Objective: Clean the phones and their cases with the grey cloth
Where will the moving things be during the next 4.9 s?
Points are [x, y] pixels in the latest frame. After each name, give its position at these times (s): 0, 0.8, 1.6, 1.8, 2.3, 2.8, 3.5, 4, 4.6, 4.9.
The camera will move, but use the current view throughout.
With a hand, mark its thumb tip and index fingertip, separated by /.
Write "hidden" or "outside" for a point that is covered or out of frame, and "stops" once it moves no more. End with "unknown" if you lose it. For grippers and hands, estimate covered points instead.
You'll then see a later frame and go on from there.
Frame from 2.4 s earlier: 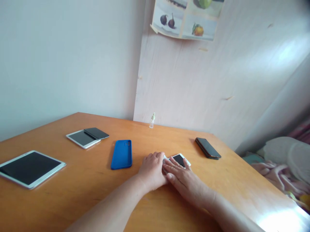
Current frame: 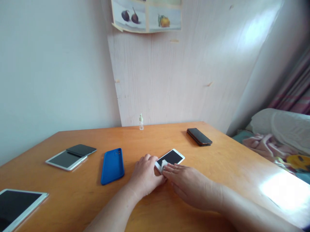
small grey cloth: [165, 166] [165, 156] [172, 148] [162, 154] [169, 155] [173, 167] [161, 166] [160, 164] [168, 152] [157, 163]
left hand: [164, 175]/[159, 165] [163, 176]/[156, 156] [163, 175]/[156, 153] [162, 174]/[156, 154] [163, 175]/[156, 154] [164, 177]/[157, 156] [163, 174]/[157, 156] [163, 174]/[157, 157] [162, 175]/[156, 153] [162, 174]/[156, 154]
right hand: [175, 180]/[165, 175] [168, 169]/[162, 163] [172, 157]/[168, 151] [167, 166]/[160, 159] [175, 165]/[166, 159] [176, 163]/[171, 164] [168, 177]/[161, 166] [167, 175]/[159, 165] [169, 160]/[165, 153] [163, 172]/[157, 162]

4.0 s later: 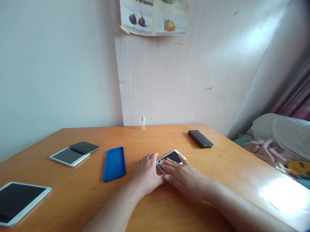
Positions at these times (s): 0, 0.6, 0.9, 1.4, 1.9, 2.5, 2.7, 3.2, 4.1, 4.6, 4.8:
small grey cloth: [161, 164] [169, 152] [159, 162] [160, 166] [166, 169] [173, 163] [172, 163] [162, 170] [161, 168] [161, 167] [168, 154]
right hand: [168, 175]/[160, 165] [170, 160]/[166, 154] [165, 172]/[158, 162] [167, 178]/[160, 166] [173, 182]/[166, 169] [178, 174]/[171, 168] [176, 173]/[170, 167] [171, 177]/[163, 171] [166, 174]/[159, 167] [167, 171]/[161, 164] [171, 162]/[167, 156]

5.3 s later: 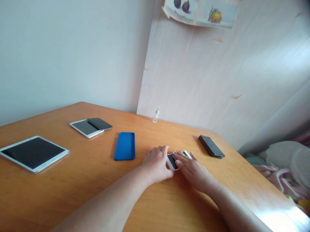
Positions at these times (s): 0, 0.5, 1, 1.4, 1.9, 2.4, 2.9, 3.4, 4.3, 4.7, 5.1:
small grey cloth: [174, 155] [175, 158] [181, 161] [178, 169] [174, 167] [177, 160] [177, 159] [173, 158] [168, 157] [178, 153] [186, 154]
left hand: [172, 170]/[168, 150] [173, 170]/[168, 152] [173, 171]/[169, 156] [173, 170]/[169, 159] [174, 170]/[169, 157] [173, 170]/[169, 155] [172, 170]/[169, 154] [171, 168]/[169, 153] [171, 169]/[168, 147] [171, 169]/[169, 148] [171, 169]/[169, 151]
right hand: [178, 164]/[172, 156] [179, 169]/[173, 160] [184, 172]/[179, 162] [184, 180]/[176, 168] [182, 180]/[172, 168] [180, 171]/[175, 162] [181, 167]/[174, 160] [178, 168]/[171, 159] [175, 165]/[168, 156] [180, 163]/[175, 155] [185, 162]/[181, 156]

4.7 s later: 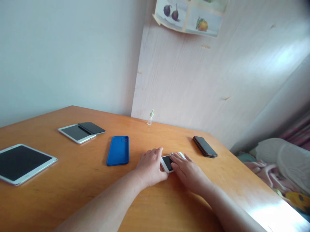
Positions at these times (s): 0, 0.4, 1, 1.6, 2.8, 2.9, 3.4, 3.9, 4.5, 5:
white smartphone: [173, 162] [175, 161] [175, 161] [175, 162] [178, 161] [178, 160] [187, 152] [186, 157] [185, 163] [185, 163]
blue phone case: [118, 150] [118, 150] [118, 150] [118, 150] [118, 150] [118, 150] [118, 150] [118, 151] [141, 197] [144, 200]
small grey cloth: [172, 155] [180, 156] [172, 165] [171, 167] hidden hidden hidden [183, 149] [177, 151] [150, 172]
left hand: [166, 172]/[163, 150] [166, 172]/[163, 154] [168, 172]/[165, 159] [168, 174]/[164, 161] [166, 172]/[163, 156] [167, 170]/[162, 154] [182, 159]/[170, 147] [145, 164]/[134, 158] outside/[133, 194] [139, 230]/[133, 193]
right hand: [174, 165]/[169, 157] [180, 163]/[176, 158] [179, 176]/[171, 167] [179, 176]/[171, 167] [196, 152]/[190, 151] [195, 151]/[190, 151] [194, 150]/[189, 148] [185, 153]/[180, 154] [181, 153]/[177, 149] [153, 173]/[151, 170]

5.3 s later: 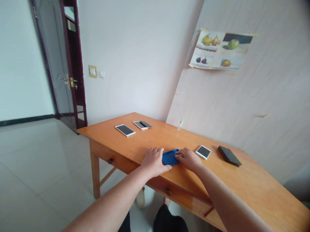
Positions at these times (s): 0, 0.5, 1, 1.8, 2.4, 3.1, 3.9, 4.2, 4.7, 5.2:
small grey cloth: [177, 155] [172, 154] hidden hidden [175, 159] [166, 157] [177, 150] [170, 152] [180, 152] [180, 153]
right hand: [178, 156]/[177, 156] [173, 155]/[173, 157] [173, 153]/[173, 155] [171, 161]/[169, 162] [179, 160]/[176, 161] [172, 158]/[169, 158] [176, 150]/[177, 154] [171, 154]/[172, 156] [181, 155]/[180, 157] [180, 157]/[180, 158]

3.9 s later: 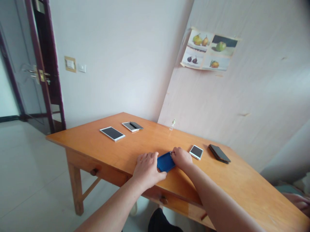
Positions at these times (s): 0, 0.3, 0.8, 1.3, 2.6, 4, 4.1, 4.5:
blue phone case: [166, 162] [165, 162] [167, 161] [167, 162] [164, 150] [168, 149] stops
small grey cloth: [171, 153] [164, 156] [175, 155] [175, 156] [183, 149] [160, 150] [168, 146] [171, 144]
left hand: [163, 173]/[159, 158] [163, 173]/[159, 162] [163, 173]/[159, 162] [164, 173]/[159, 162] [157, 147]/[153, 144] [164, 158]/[160, 143] stops
right hand: [171, 153]/[172, 157] [166, 159]/[166, 160] [176, 158]/[175, 160] [175, 161]/[175, 161] [182, 146]/[182, 147] [166, 155]/[161, 150] [168, 152]/[166, 148] [169, 151]/[169, 146]

